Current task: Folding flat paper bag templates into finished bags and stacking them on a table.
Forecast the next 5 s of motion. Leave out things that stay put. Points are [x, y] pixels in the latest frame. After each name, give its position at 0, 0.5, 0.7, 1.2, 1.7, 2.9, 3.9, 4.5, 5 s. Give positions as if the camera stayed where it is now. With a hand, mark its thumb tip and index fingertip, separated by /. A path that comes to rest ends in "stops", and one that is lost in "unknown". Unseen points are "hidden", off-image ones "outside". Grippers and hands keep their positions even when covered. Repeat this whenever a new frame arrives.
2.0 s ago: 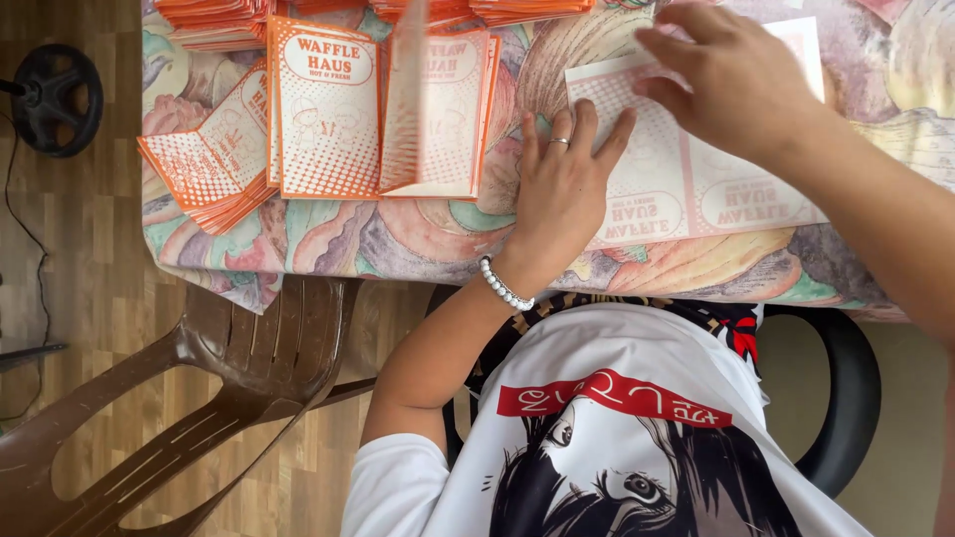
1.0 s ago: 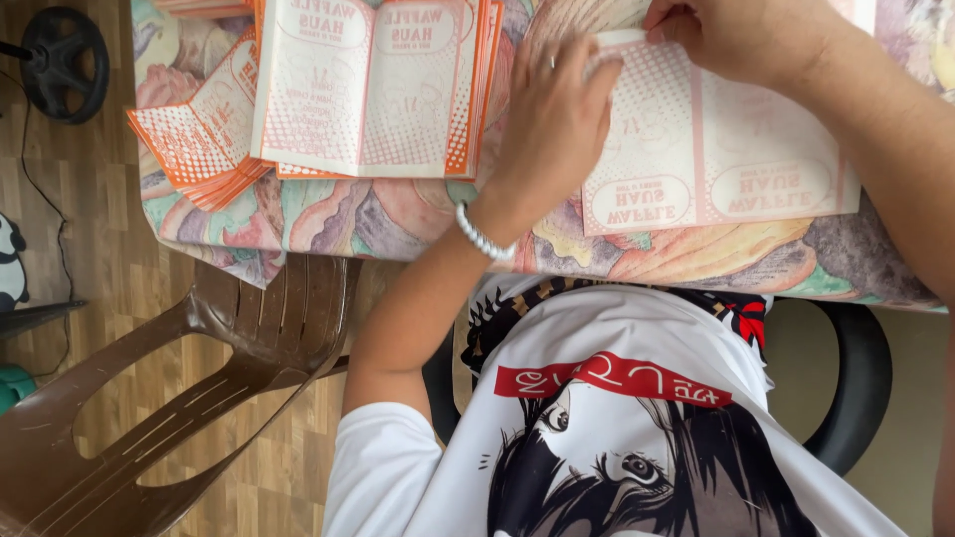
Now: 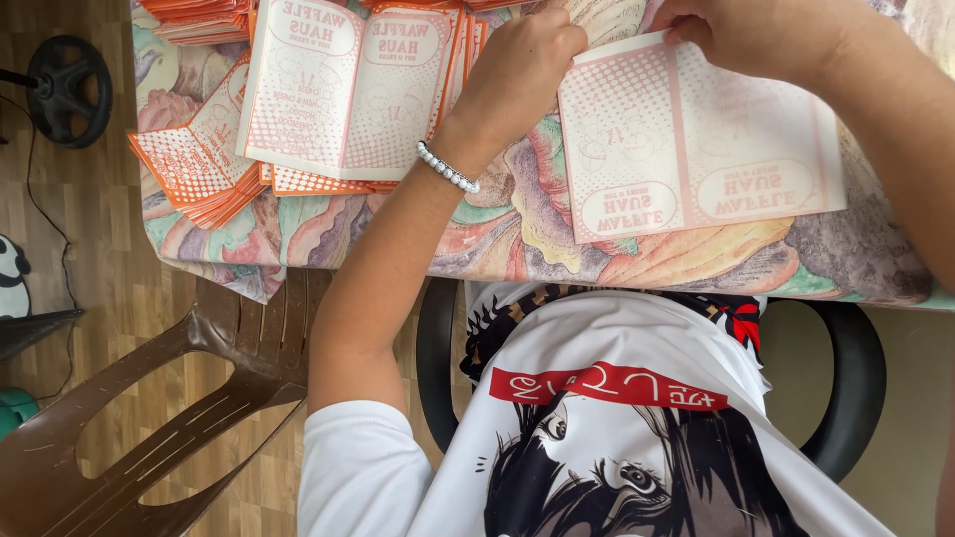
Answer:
left hand: [531, 53]/[558, 72] [561, 67]/[583, 70] [546, 69]/[562, 89] [553, 57]/[567, 86] [550, 73]/[561, 85] [589, 106]/[641, 45] [634, 99]/[667, 38] [668, 91]/[710, 29] [672, 95]/[707, 34]
right hand: [671, 29]/[658, 33] [666, 50]/[665, 55] [668, 55]/[655, 59] [681, 53]/[632, 65] [690, 50]/[624, 62] [727, 42]/[707, 42] [762, 42]/[762, 52] [810, 19]/[801, 51] [792, 23]/[796, 50]

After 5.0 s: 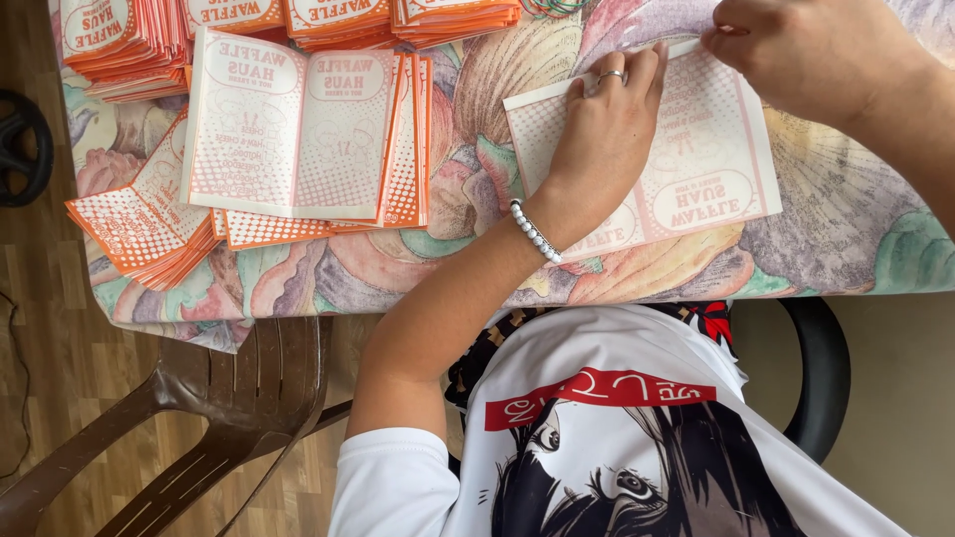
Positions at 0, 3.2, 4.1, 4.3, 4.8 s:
orange and white paper bag template: [640, 146] [671, 178] [646, 183] stops
left hand: [629, 104]/[655, 45] [574, 160]/[554, 209] [551, 161]/[535, 113] stops
right hand: [732, 28]/[739, 53] [606, 66]/[606, 15] [545, 95]/[544, 90] [545, 95]/[543, 88] [546, 102]/[544, 99]

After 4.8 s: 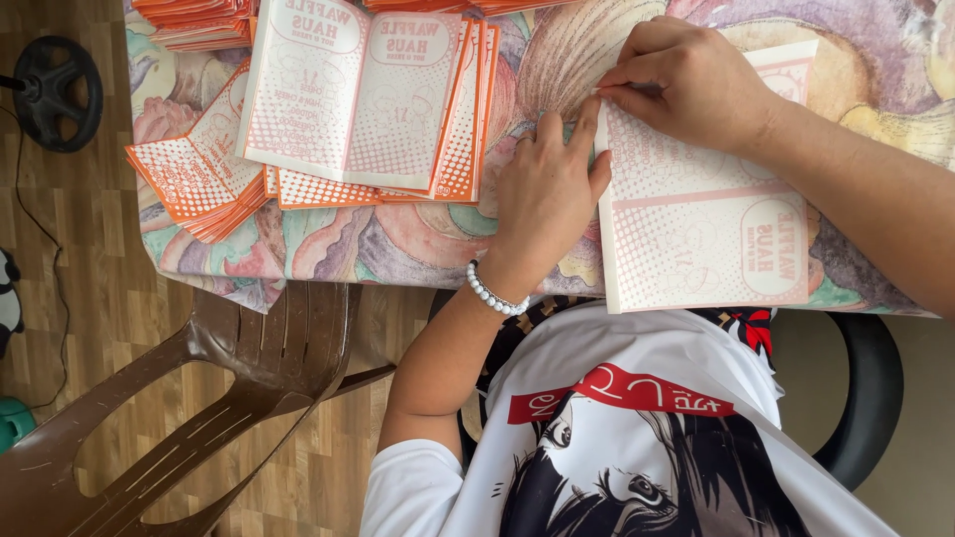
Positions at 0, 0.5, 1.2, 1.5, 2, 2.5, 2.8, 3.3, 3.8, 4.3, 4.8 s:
left hand: [605, 154]/[594, 99] [606, 156]/[586, 102] [601, 157]/[584, 98] [601, 154]/[586, 99] [598, 145]/[632, 92] [606, 130]/[642, 85] [612, 134]/[639, 84] [618, 129]/[660, 75] [638, 125]/[657, 110] [641, 128]/[686, 76] [637, 99]/[678, 78]
right hand: [605, 91]/[603, 87] [608, 113]/[608, 107] [635, 102]/[638, 102] [631, 103]/[642, 106] [662, 101]/[660, 98] [688, 90]/[709, 107] [688, 88]/[713, 103] [714, 89]/[731, 87] [787, 78]/[784, 102] [788, 81]/[707, 79] [843, 77]/[797, 78]

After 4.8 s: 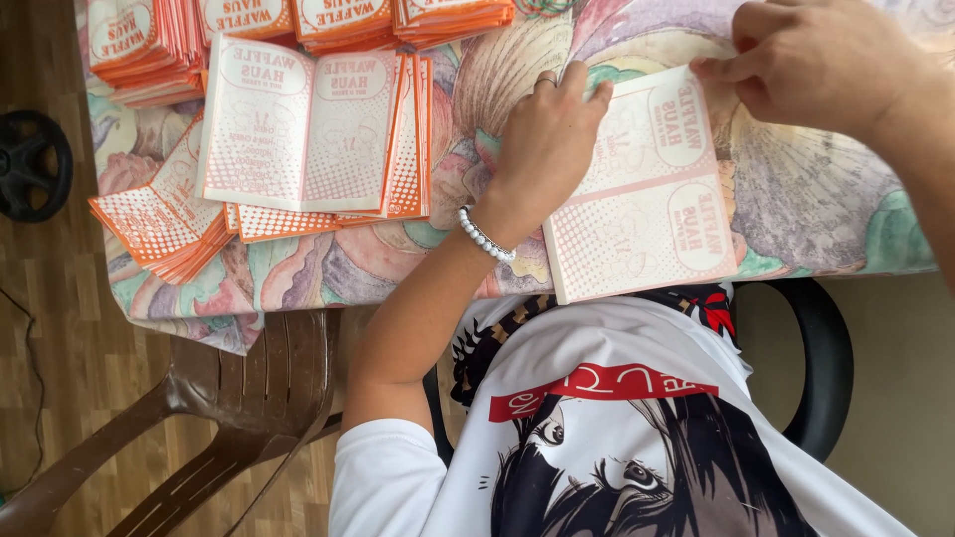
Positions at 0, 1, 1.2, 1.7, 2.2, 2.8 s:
orange and white paper bag template: [630, 188] [652, 4] outside [671, 21] [655, 71] outside
left hand: [568, 108]/[601, 86] outside [547, 25]/outside [560, 46]/[575, 31] [543, 41]/[561, 33] outside
right hand: [744, 72]/[706, 77] outside outside [709, 2]/outside [699, 98]/outside outside

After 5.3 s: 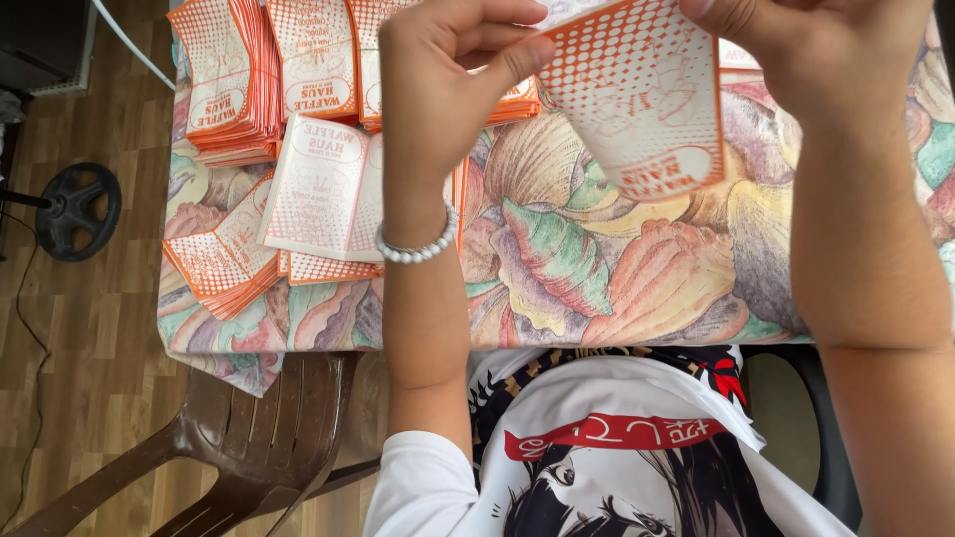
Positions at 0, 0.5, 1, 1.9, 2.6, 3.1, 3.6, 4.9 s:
orange and white paper bag template: [639, 87] [659, 160] [661, 166] [663, 165] [672, 163] [661, 159] [666, 163] [649, 174]
stack of orange and white bag templates: [358, 200] [358, 200] [358, 200] [358, 200] [358, 200] [358, 200] [358, 200] [389, 197]
left hand: [558, 52]/[537, 14] [590, 192]/[594, 175] [591, 208]/[593, 189] [599, 213]/[600, 167] [599, 211]/[606, 167] [601, 212]/[604, 165] [597, 210]/[600, 175] [340, 250]/[324, 244]

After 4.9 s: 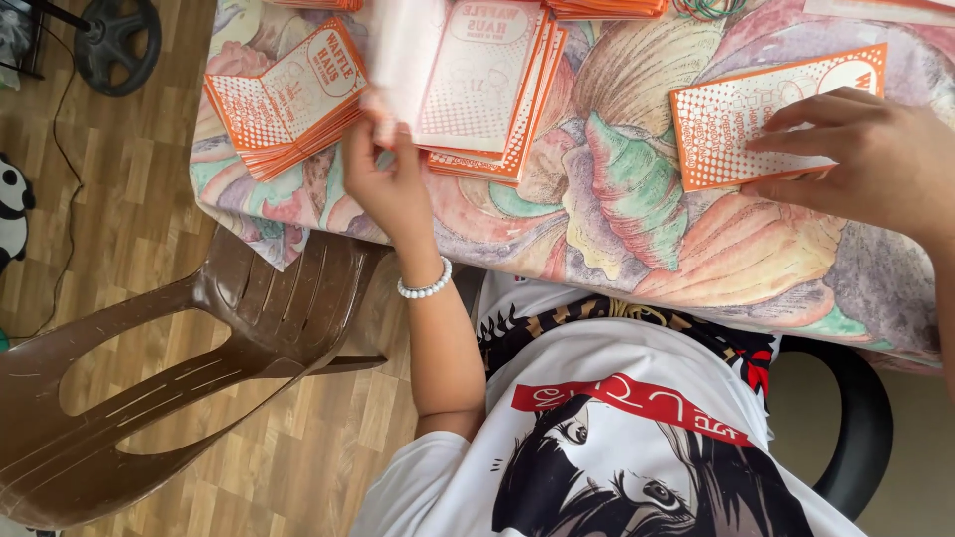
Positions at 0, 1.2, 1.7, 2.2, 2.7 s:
orange and white paper bag template: [779, 116] [638, 108] [642, 95] [650, 93] [651, 70]
stack of orange and white bag templates: [466, 78] [496, 93] stops
left hand: [402, 125]/[385, 115] [512, 191]/[470, 146] [504, 184]/[466, 150] [517, 195]/[461, 119] [505, 181]/[463, 122]
right hand: [754, 181]/[752, 150] [598, 209]/[598, 167] [607, 131]/[608, 115] [580, 197]/[589, 155] [609, 141]/[597, 113]

